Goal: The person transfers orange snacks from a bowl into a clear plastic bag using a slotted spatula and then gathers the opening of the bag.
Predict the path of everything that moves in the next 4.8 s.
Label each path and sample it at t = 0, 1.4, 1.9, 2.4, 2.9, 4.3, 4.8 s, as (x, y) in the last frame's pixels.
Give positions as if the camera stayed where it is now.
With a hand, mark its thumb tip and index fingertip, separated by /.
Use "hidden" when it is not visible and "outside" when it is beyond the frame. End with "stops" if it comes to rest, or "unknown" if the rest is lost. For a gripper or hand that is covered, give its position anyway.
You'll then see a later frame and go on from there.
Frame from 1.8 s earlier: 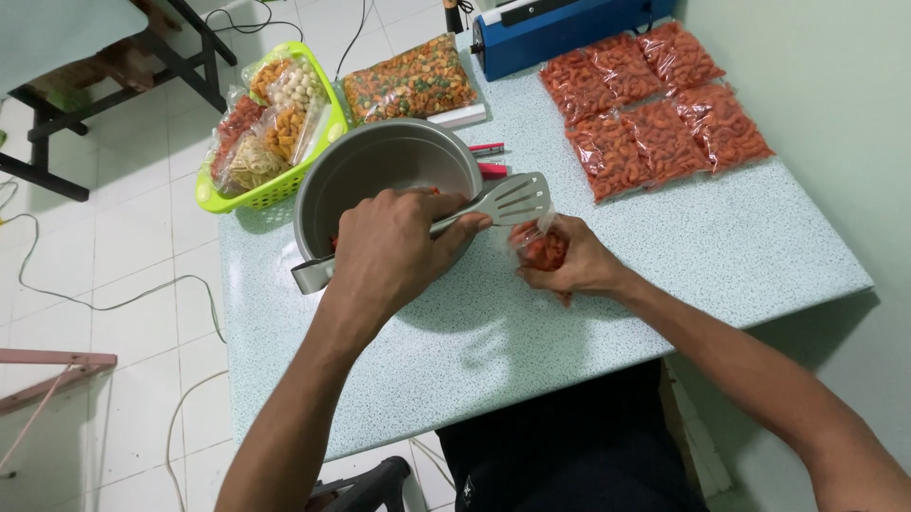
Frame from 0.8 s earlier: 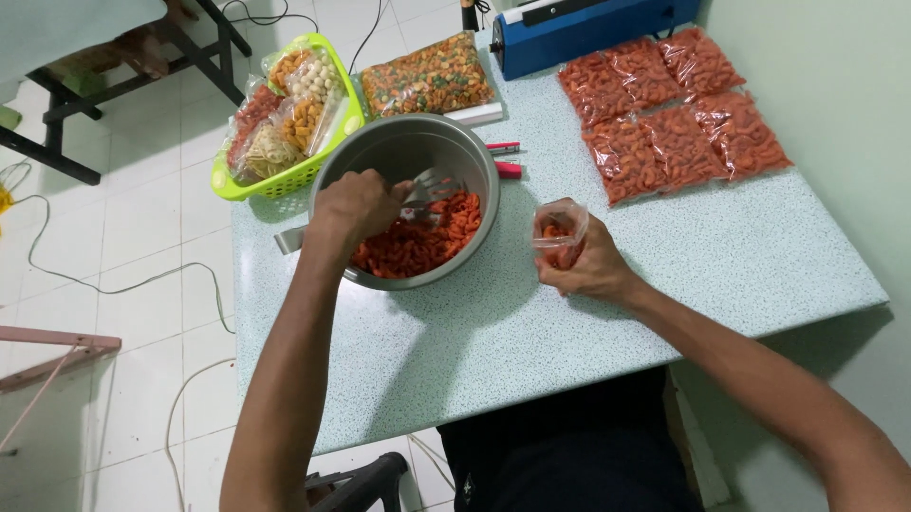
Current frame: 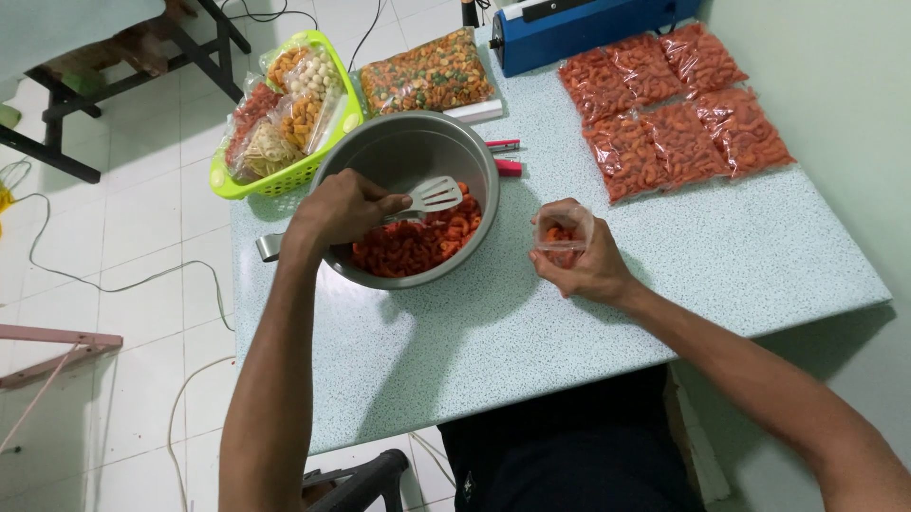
slotted metal tongs: (373, 216) (368, 209) (422, 205) (460, 225) (462, 227) (323, 222) (378, 215)
left hand: (404, 198)/(397, 206) (400, 189)/(396, 194) (449, 188)/(446, 189) (507, 210)/(496, 201) (513, 216)/(502, 204) (372, 207)/(339, 218) (418, 206)/(388, 226)
right hand: (533, 252)/(534, 221) (527, 256)/(529, 227) (531, 258)/(529, 230) (529, 259)/(533, 240) (530, 267)/(535, 249) (530, 266)/(529, 240) (529, 260)/(533, 231)

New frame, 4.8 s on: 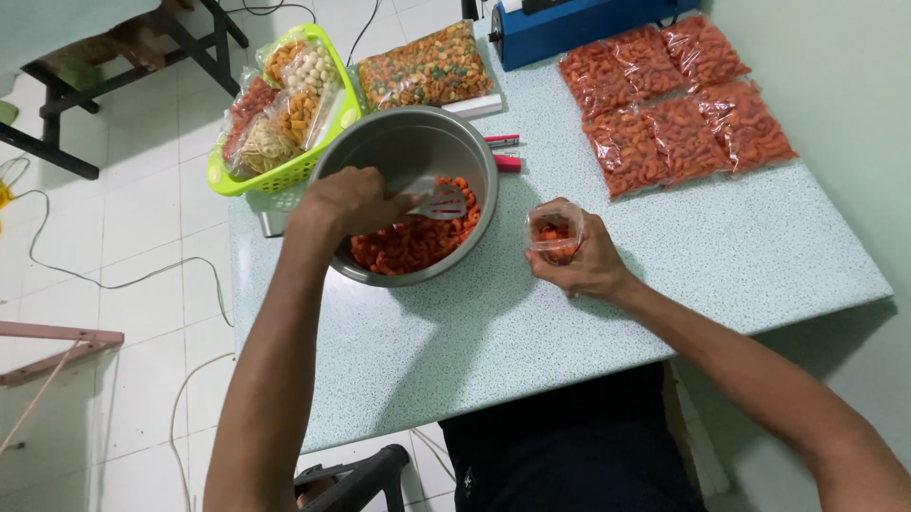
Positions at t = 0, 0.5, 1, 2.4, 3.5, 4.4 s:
slotted metal tongs: (373, 210) (362, 204) (361, 210) (443, 229) (451, 230) (450, 230)
left hand: (413, 201)/(383, 222) (397, 185)/(388, 196) (394, 189)/(385, 200) (494, 220)/(477, 207) (506, 223)/(496, 206) (494, 227)/(486, 199)
right hand: (526, 255)/(529, 226) (525, 261)/(522, 228) (520, 268)/(519, 234) (522, 270)/(529, 256) (528, 264)/(534, 246) (538, 242)/(565, 187)

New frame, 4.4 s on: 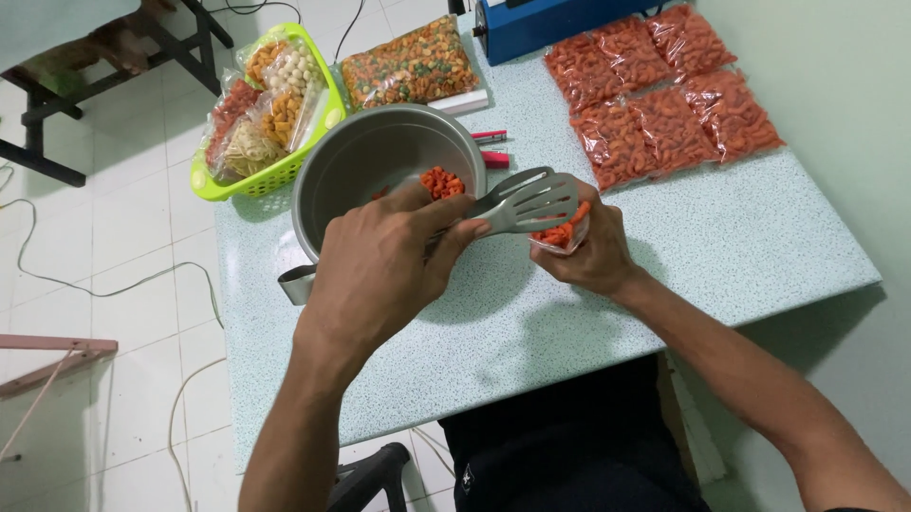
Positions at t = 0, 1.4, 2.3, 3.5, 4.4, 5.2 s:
slotted metal tongs: (438, 233) (357, 230) (382, 226) stops
small open clear plastic bag of orange snacks: (561, 232) (613, 194) (611, 190) (608, 192) (577, 220) (574, 229)
left hand: (481, 229)/(473, 201) (400, 203)/(370, 208) (551, 271)/(499, 231) (541, 244)/(550, 233) (539, 213)/(553, 203) (583, 240)/(571, 235)
right hand: (530, 241)/(555, 185) (586, 180)/(635, 112) (588, 178)/(630, 112) (573, 185)/(612, 122) (543, 234)/(556, 165) (537, 254)/(542, 203)

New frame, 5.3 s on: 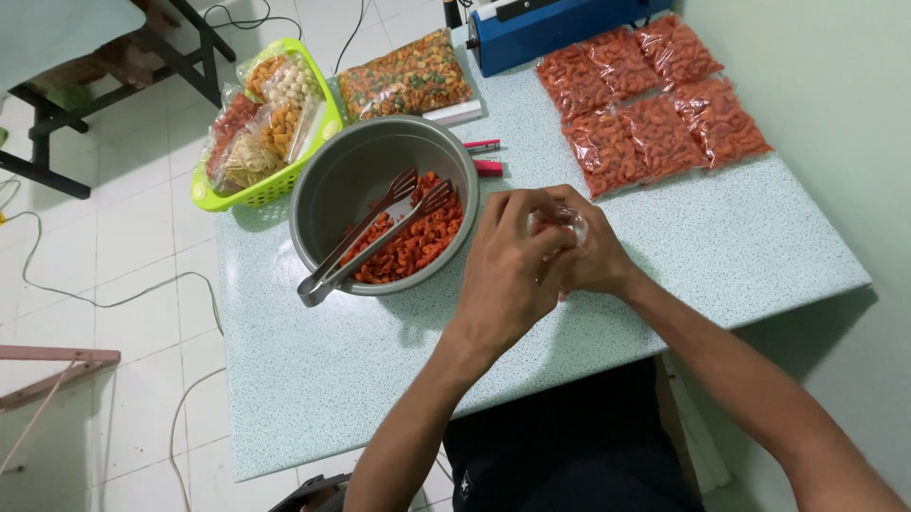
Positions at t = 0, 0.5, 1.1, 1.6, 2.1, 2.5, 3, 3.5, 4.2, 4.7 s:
slotted metal tongs: (374, 235) (374, 235) (374, 235) (374, 229) (313, 232) (364, 224) (334, 221) (352, 225) (377, 230) (378, 224)
small open clear plastic bag of orange snacks: (561, 235) (551, 253) (536, 253) (531, 256) (530, 256) (528, 255) (518, 224) (511, 233) stops
left hand: (577, 252)/(568, 247) (547, 227)/(531, 222) (506, 189)/(494, 181) (402, 224)/(383, 205) (357, 222)/(344, 233) (413, 215)/(404, 209) (376, 202)/(380, 205) (407, 214)/(408, 206) (447, 232)/(439, 218) (448, 223)/(432, 214)
right hand: (527, 259)/(531, 212) (518, 284)/(521, 205) (513, 283)/(513, 242) (509, 287)/(510, 250) (506, 288)/(504, 246) (506, 288)/(502, 240) (499, 255)/(495, 217) (490, 263)/(489, 227) stops

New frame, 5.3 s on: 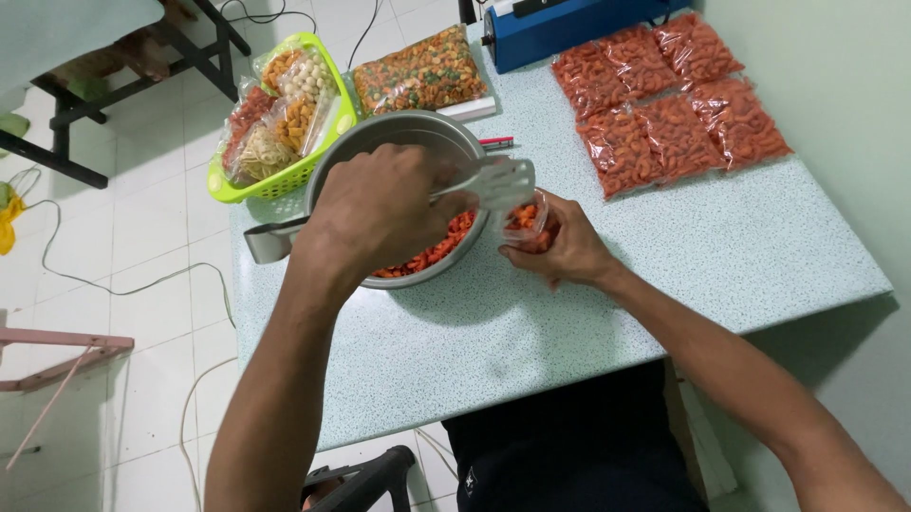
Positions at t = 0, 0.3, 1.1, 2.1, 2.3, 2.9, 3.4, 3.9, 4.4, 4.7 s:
slotted metal tongs: (401, 209) (344, 221) (385, 222) (385, 219) (408, 228) (420, 230) (423, 237) (415, 226) (353, 225) (375, 223)
small open clear plastic bag of orange snacks: (525, 225) (525, 228) (526, 229) (525, 233) (526, 236) (528, 240) (533, 240) (536, 240) (555, 220) (556, 219)
left hand: (470, 204)/(453, 197) (393, 206)/(367, 223) (426, 201)/(412, 226) (430, 203)/(429, 214) (466, 217)/(458, 215) (481, 219)/(464, 207) (486, 228)/(471, 208) (482, 217)/(479, 193) (419, 200)/(407, 194) (411, 218)/(390, 203)
right hand: (509, 254)/(508, 220) (503, 256)/(491, 190) (502, 255)/(494, 197) (507, 263)/(507, 232) (501, 267)/(504, 242) (505, 267)/(505, 243) (507, 263)/(502, 228) (511, 265)/(510, 232) (506, 251)/(524, 201) (505, 255)/(531, 198)

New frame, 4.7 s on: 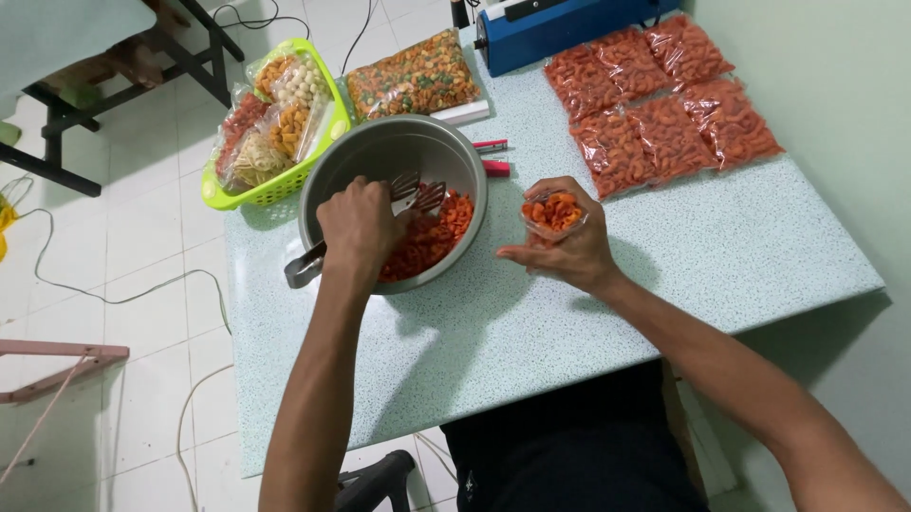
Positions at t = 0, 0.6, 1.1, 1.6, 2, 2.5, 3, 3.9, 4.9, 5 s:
small open clear plastic bag of orange snacks: (551, 220) (581, 197) (538, 199) (532, 196) (532, 195) (538, 197) (537, 208) (539, 189) stops
left hand: (406, 221)/(385, 205) (582, 271)/(535, 214) (563, 238)/(555, 224) (556, 232)/(550, 213) (550, 229)/(550, 212) (558, 227)/(550, 207) (549, 239)/(541, 218) (557, 230)/(547, 224) (546, 226)/(540, 246) (536, 227)/(534, 247)
right hand: (500, 257)/(525, 200) (590, 186)/(581, 176) (528, 241)/(532, 163) (538, 216)/(534, 176) (541, 196)/(539, 163) (542, 196)/(546, 162) (557, 173)/(543, 166) (538, 212)/(543, 167) (545, 202)/(543, 160) (543, 204)/(537, 161)

